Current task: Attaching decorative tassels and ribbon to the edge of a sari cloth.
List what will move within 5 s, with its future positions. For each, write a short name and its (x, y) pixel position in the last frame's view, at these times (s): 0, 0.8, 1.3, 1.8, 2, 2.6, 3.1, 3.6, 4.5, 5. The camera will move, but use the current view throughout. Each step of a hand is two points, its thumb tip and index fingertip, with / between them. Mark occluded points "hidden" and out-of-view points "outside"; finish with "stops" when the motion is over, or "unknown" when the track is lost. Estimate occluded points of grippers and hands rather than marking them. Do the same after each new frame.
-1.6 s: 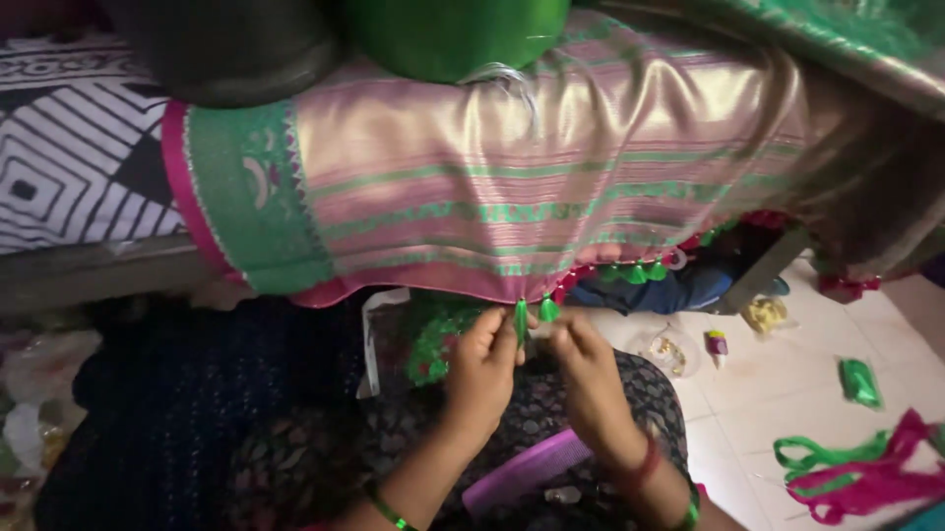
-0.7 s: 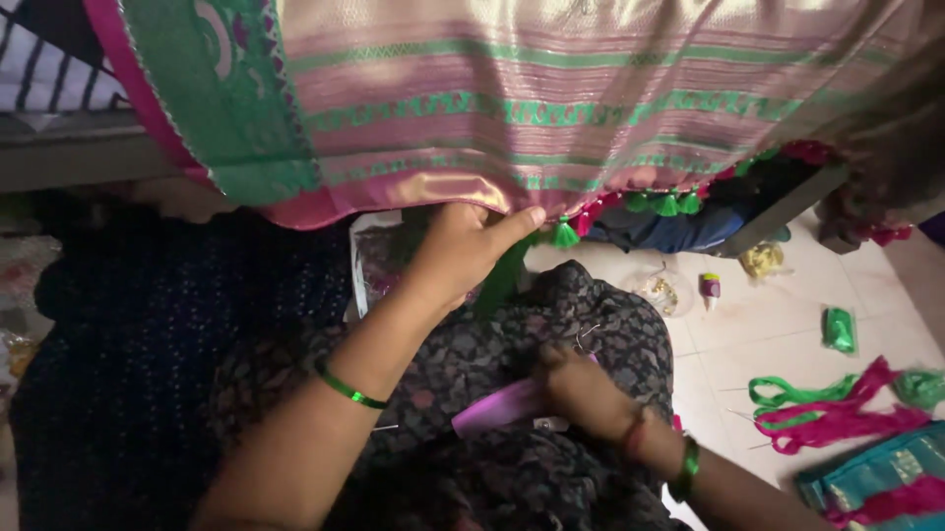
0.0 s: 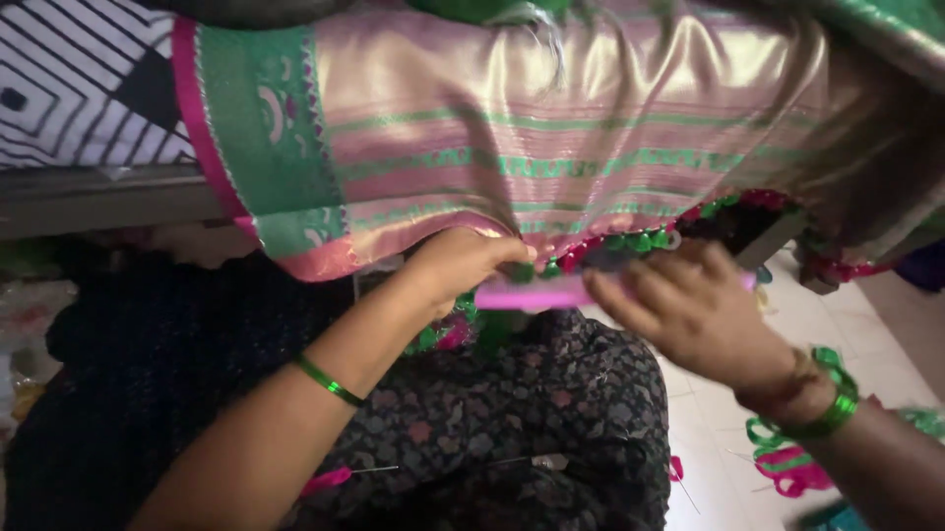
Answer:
pink plastic comb: (605, 291) (596, 357) (518, 422) stops
pink, gold and green sari: (532, 140) (523, 138) (506, 139) (538, 159) (532, 158) (533, 153) (529, 149) (527, 142) (520, 150) (518, 148)
green thread tassel: (509, 317) (506, 307) (509, 287) (540, 306) (538, 310) (530, 311) (514, 319) (529, 302) stops
silver thread strand: hidden hidden hidden hidden hidden (559, 61) (585, 153) (542, 334) (511, 360) (519, 354)
left hand: (526, 252)/(527, 263) (523, 260)/(526, 270) (510, 299)/(522, 300) (530, 286)/(533, 300) (536, 289)/(545, 298) (541, 277)/(535, 279) (529, 276)/(531, 275) (522, 274)/(535, 281) (523, 278)/(538, 285) (515, 271)/(529, 280)
right hand: (635, 291)/(590, 265) (615, 361)/(581, 341) (541, 293)/(532, 285) (543, 297)/(524, 318) (544, 324)/(537, 334) (565, 87)/(582, 69) (591, 111)/(606, 105) (612, 350)/(605, 349) (534, 334)/(554, 301) (527, 344)/(538, 317)

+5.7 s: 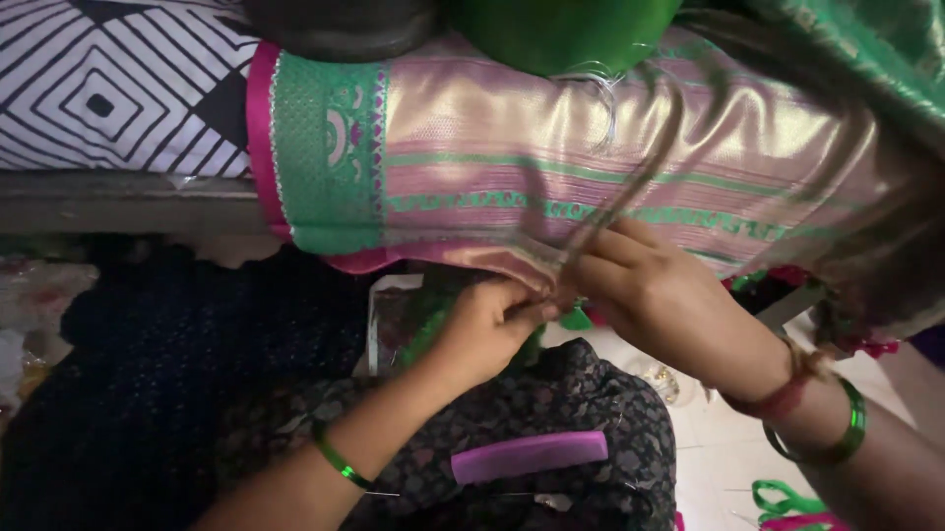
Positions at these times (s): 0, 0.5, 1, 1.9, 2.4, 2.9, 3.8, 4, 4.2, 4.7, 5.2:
pink, gold and green sari: (569, 177) (579, 170) (572, 181) (589, 186) (572, 193) (599, 189) (579, 185) stops
green thread tassel: (532, 347) (527, 341) (550, 347) (546, 355) (544, 358) (547, 358) (552, 357) (558, 349) (553, 340) (560, 351) (566, 339)
silver thread strand: (555, 298) (562, 305) (568, 311) (568, 316) (568, 318) (567, 315) (565, 310) (563, 311) (552, 306) (567, 312) (573, 314)
left hand: (556, 315)/(558, 303) (536, 301)/(532, 296) (556, 323)/(559, 320) (544, 320)/(536, 314) (545, 331)/(549, 322) (548, 323)/(543, 316) (545, 300)/(547, 315) (556, 326)/(547, 317) (539, 311)/(532, 301) (566, 326)/(563, 319) (560, 322)/(558, 317)
right hand: (592, 304)/(573, 284) (538, 287)/(534, 269) (571, 313)/(570, 291) (553, 291)/(540, 280) (614, 328)/(604, 314) (559, 300)/(556, 293) (574, 317)/(567, 317) (577, 316)/(572, 315) (575, 317)/(575, 321) (579, 319)/(585, 310) (596, 323)/(584, 292)

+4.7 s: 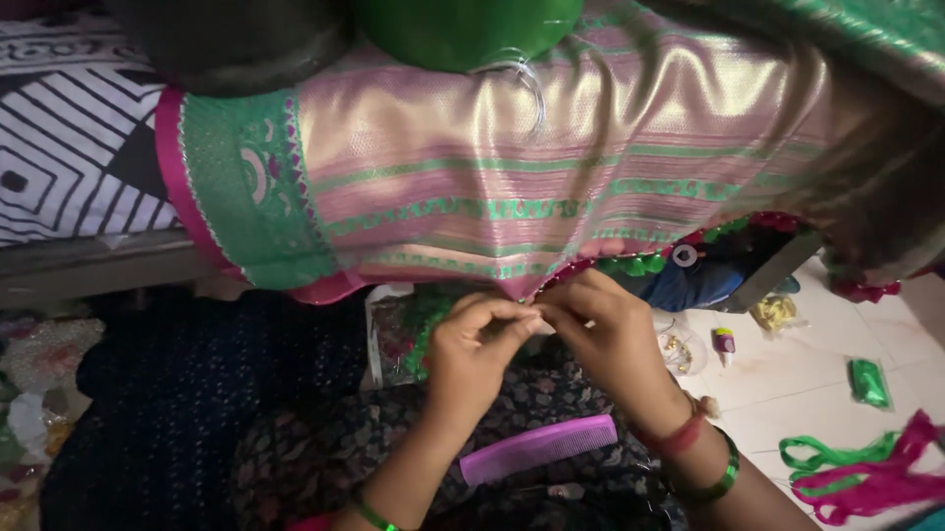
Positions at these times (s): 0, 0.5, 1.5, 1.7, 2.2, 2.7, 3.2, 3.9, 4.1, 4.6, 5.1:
green thread tassel: (529, 347) (531, 334) (549, 350) (526, 334) (551, 346) (528, 337) (528, 337) (536, 349) (539, 340) (528, 361) (538, 341)
silver thread strand: (532, 307) (535, 308) (541, 306) (542, 306) (555, 318) (531, 302) (530, 305) (544, 318) hidden hidden hidden
left hand: (532, 321)/(528, 314) (527, 317)/(525, 312) (523, 336)/(526, 326) (544, 335)/(536, 327) (513, 310)/(544, 276) (514, 308)/(512, 303) (510, 309)/(504, 305) (536, 324)/(534, 313) (539, 327)/(538, 317) (512, 316)/(506, 311) (525, 320)/(519, 318)
right hand: (545, 312)/(550, 301) (557, 315)/(537, 287) (552, 287)/(542, 280) (562, 298)/(562, 291) (567, 314)/(565, 301) (567, 316)/(549, 299) (571, 323)/(544, 303) (560, 350)/(549, 327) (568, 325)/(553, 304) (535, 328)/(515, 300) (559, 332)/(544, 311)

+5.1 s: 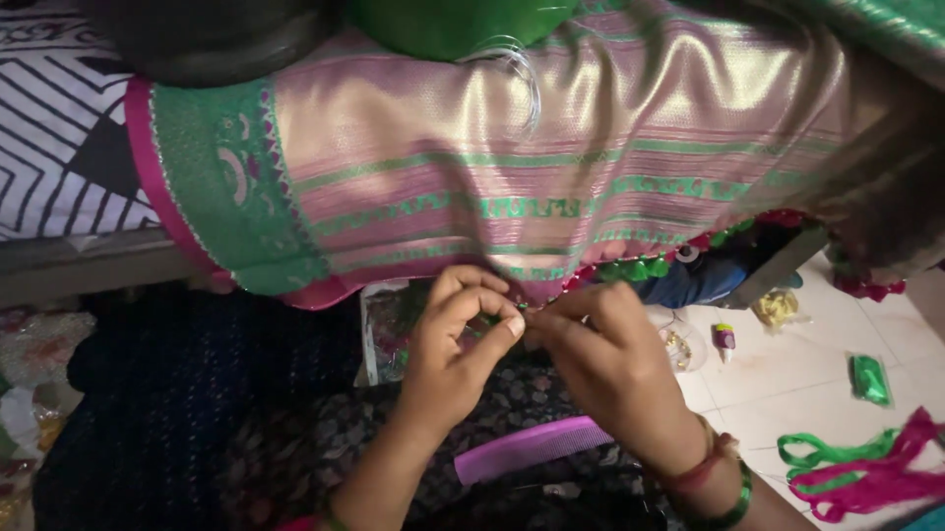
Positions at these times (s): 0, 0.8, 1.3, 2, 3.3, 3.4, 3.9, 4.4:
green thread tassel: (529, 347) (525, 333) (529, 331) (541, 331) (522, 340) (521, 343) (530, 331) (529, 334)
silver thread strand: hidden (528, 328) (532, 333) (543, 337) (529, 319) (530, 322) (529, 342) (527, 302)
left hand: (517, 323)/(511, 321) (515, 337)/(507, 330) (524, 347)/(516, 337) (537, 348)/(529, 336) (503, 305)/(502, 307) (501, 304)/(495, 310) (517, 349)/(509, 346) (523, 322)/(518, 320)
right hand: (551, 336)/(535, 315) (598, 325)/(601, 308) (546, 351)/(542, 329) (559, 349)/(560, 337) (563, 329)/(566, 328) (560, 331)/(565, 332) (547, 363)/(544, 354) (595, 496)/(585, 481)

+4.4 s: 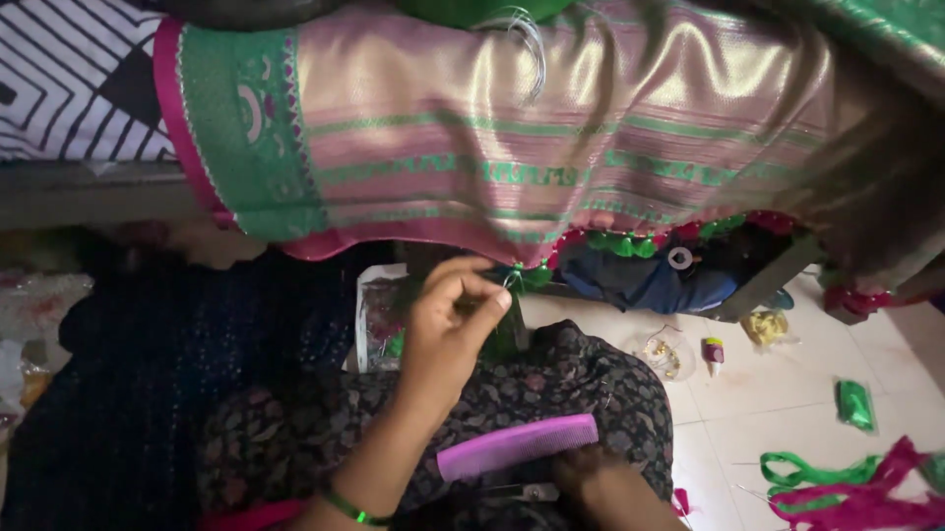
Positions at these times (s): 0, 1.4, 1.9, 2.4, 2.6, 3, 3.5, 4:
black-handled scissors: (552, 491) (613, 387) (653, 366) (624, 320) (608, 301) (583, 297) (613, 430) hidden
pink, gold and green sari: (514, 140) (490, 141) (507, 136) (497, 134) stops
green thread tassel: (509, 313) (460, 321) (473, 319) (471, 286) (469, 286) (461, 285) (482, 283) (482, 283)
green thread bundle with needle: hidden hidden hidden hidden hidden hidden (462, 366) (430, 447)
left hand: (505, 301)/(500, 299) (487, 289)/(482, 294) (515, 270)/(518, 246) (498, 286)/(501, 280) (498, 289)/(506, 287) (500, 287)/(512, 291) (458, 354)/(469, 361) (431, 464)/(444, 473)
right hand: (572, 485)/(563, 469) (651, 464)/(646, 444) (681, 449)/(713, 435) (658, 397)/(677, 341) (645, 375)/(675, 328) (618, 370)/(638, 314) (648, 492)/(634, 462) (496, 419)/(477, 414)

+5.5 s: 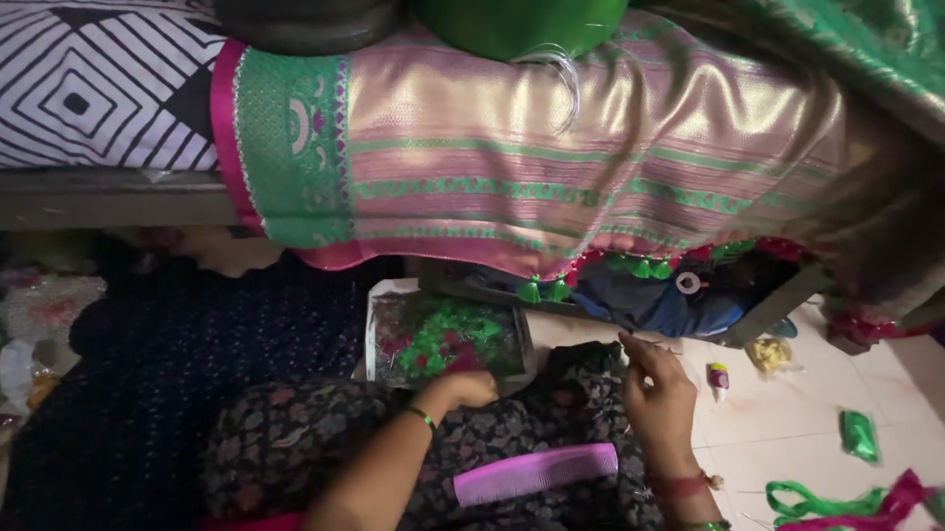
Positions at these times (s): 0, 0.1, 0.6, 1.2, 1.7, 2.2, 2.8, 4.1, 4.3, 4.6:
pink, gold and green sari: (543, 159) (543, 159) (543, 159) (548, 173) (541, 181) (545, 180) (537, 185) (546, 183) stops
green thread bundle with needle: (614, 355) (613, 350) (577, 355) (566, 365) (531, 350) (549, 368) (537, 358) (530, 329) (531, 351) (551, 283)
left hand: (498, 394)/(500, 395) (504, 373)/(502, 380) (574, 382)/(559, 374) (550, 286)/(558, 297) (503, 305)/(506, 299) (515, 322)/(519, 319) (519, 321)/(526, 326) (526, 300)/(543, 317) (525, 294)/(547, 292) (523, 284)/(546, 288)
right hand: (637, 362)/(626, 334) (631, 360)/(624, 333) (614, 352)/(620, 341) (614, 365)/(613, 349) (537, 324)/(524, 323) (551, 332)/(539, 330) (549, 331)/(537, 325) (579, 280)/(588, 279) (593, 267)/(596, 266) (626, 237)/(637, 236)

